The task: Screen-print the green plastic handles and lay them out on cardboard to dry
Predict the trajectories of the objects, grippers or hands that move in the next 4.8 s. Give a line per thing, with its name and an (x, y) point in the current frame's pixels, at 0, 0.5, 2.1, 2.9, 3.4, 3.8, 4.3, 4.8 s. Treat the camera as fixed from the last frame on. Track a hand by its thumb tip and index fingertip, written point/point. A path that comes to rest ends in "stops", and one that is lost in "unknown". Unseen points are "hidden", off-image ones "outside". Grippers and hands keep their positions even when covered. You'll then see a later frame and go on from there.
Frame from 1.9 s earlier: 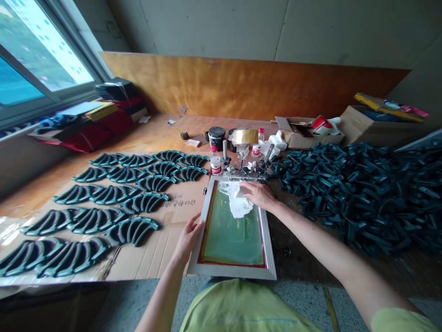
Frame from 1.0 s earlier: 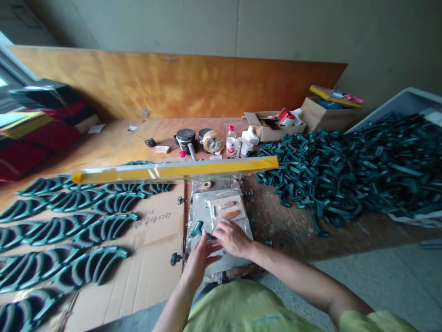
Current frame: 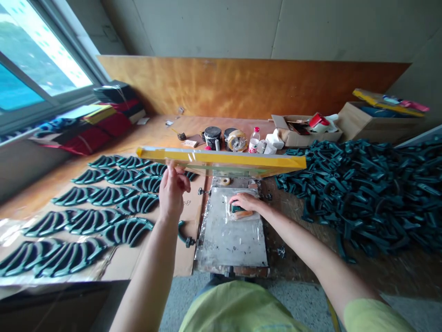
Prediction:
hinged screen-printing frame: (224, 163) (220, 208) (220, 191) (217, 162) (217, 162) (222, 185) (224, 225) (224, 224)
small squeegee: hidden (235, 167) (235, 167) (235, 167) (235, 167) (235, 167) (233, 184) (234, 200)
green plastic handle: (239, 209) hidden (238, 210) (205, 225) (171, 240) stops
green plastic handle: hidden hidden hidden (306, 198) (246, 206) (238, 207) hidden hidden
left hand: (174, 169)/(183, 174) (174, 192)/(185, 195) (174, 173)/(186, 178) unknown
right hand: (233, 205)/(229, 206) (261, 187)/(259, 184) (259, 181)/(258, 180) (300, 204)/(302, 199) (252, 209)/(248, 206) (250, 207)/(243, 202) (236, 189)/(235, 185) (243, 202)/(238, 206)

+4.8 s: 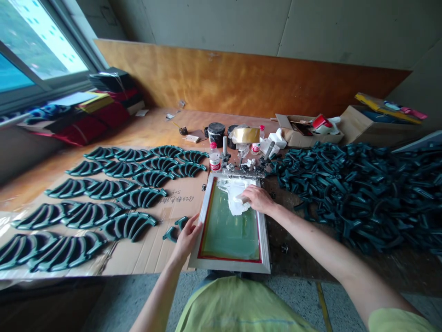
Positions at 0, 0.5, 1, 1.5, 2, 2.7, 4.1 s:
hinged screen-printing frame: (231, 221) (232, 221) (241, 163) (234, 160) (234, 160) (238, 196) (231, 223)
small squeegee: (242, 197) (244, 172) hidden hidden hidden (247, 166) (243, 181)
green plastic handle: hidden hidden (243, 205) (206, 236) (165, 245) (169, 244) (169, 244)
left hand: (202, 223)/(199, 215) (197, 215)/(197, 208) (185, 157)/(195, 165) (199, 233)/(208, 238) (174, 238)/(170, 257) (180, 185)/(194, 191) (199, 221)/(196, 212)
right hand: (249, 200)/(244, 203) (245, 179)/(240, 163) (254, 202)/(253, 196) (258, 215)/(251, 214) (284, 202)/(284, 200) (259, 201)/(257, 205) (242, 186)/(237, 174)

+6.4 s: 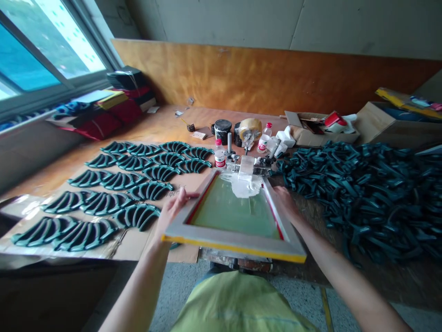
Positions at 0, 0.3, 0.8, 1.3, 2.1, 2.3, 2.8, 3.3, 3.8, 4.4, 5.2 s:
hinged screen-printing frame: (235, 210) (232, 218) (232, 218) (232, 219) (255, 156) stops
small squeegee: (247, 165) (243, 174) (247, 196) (248, 179) hidden hidden hidden hidden hidden hidden hidden
green plastic handle: hidden hidden hidden hidden (247, 202) (247, 202) (247, 202) (249, 203) (246, 202) (217, 218) hidden
left hand: (187, 190)/(198, 195) (203, 219)/(197, 209) (203, 219)/(200, 211) (201, 216)/(198, 208) (188, 160)/(194, 161) (185, 215)/(183, 214) (177, 234)/(169, 237) (175, 236)/(170, 242) (172, 242)/(169, 244) (201, 229)/(206, 232) unknown

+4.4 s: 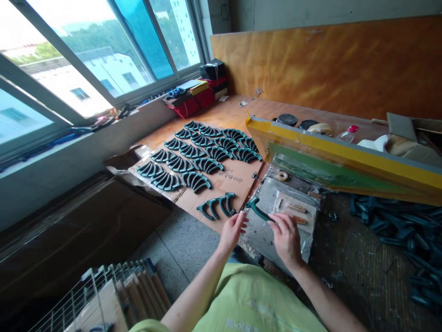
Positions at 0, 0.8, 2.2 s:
green plastic handle: (222, 206) (222, 206) (228, 199)
green plastic handle: (213, 208) (213, 208) (220, 197)
green plastic handle: (204, 211) (204, 211) (213, 197)
green plastic handle: (259, 210) hidden (205, 201)
right hand: (272, 223)/(268, 216) (285, 237)/(280, 228) (345, 255)/(339, 245)

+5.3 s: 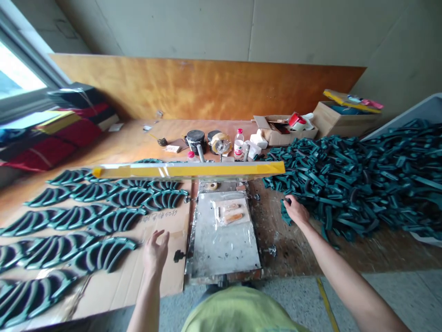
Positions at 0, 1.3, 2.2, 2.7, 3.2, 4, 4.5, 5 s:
hinged screen-printing frame: (197, 172) (213, 218) (218, 232) (216, 234) (212, 201) (202, 170) (202, 170) (211, 228)
small squeegee: hidden (224, 174) (219, 217) (219, 217) (214, 176) stops
green plastic handle: (287, 202) hidden hidden hidden hidden hidden (163, 244) (163, 244)
left hand: (166, 233)/(164, 233) (153, 212)/(169, 214) (183, 238)/(184, 232) (182, 238)/(183, 232) (139, 193)/(162, 191) unknown

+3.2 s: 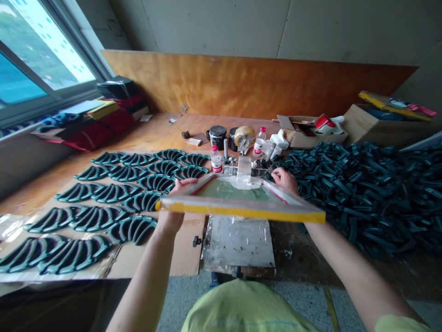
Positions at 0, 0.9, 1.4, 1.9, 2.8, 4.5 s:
hinged screen-printing frame: (240, 194) (237, 162) (237, 162) (234, 220) (233, 225) (249, 160)
small squeegee: (244, 166) (244, 166) (244, 166) (244, 166) (242, 201) hidden
green plastic handle: hidden hidden (245, 208) hidden hidden (180, 227)
right hand: (269, 177)/(268, 175) (303, 211)/(297, 213) (250, 211)/(246, 207) unknown

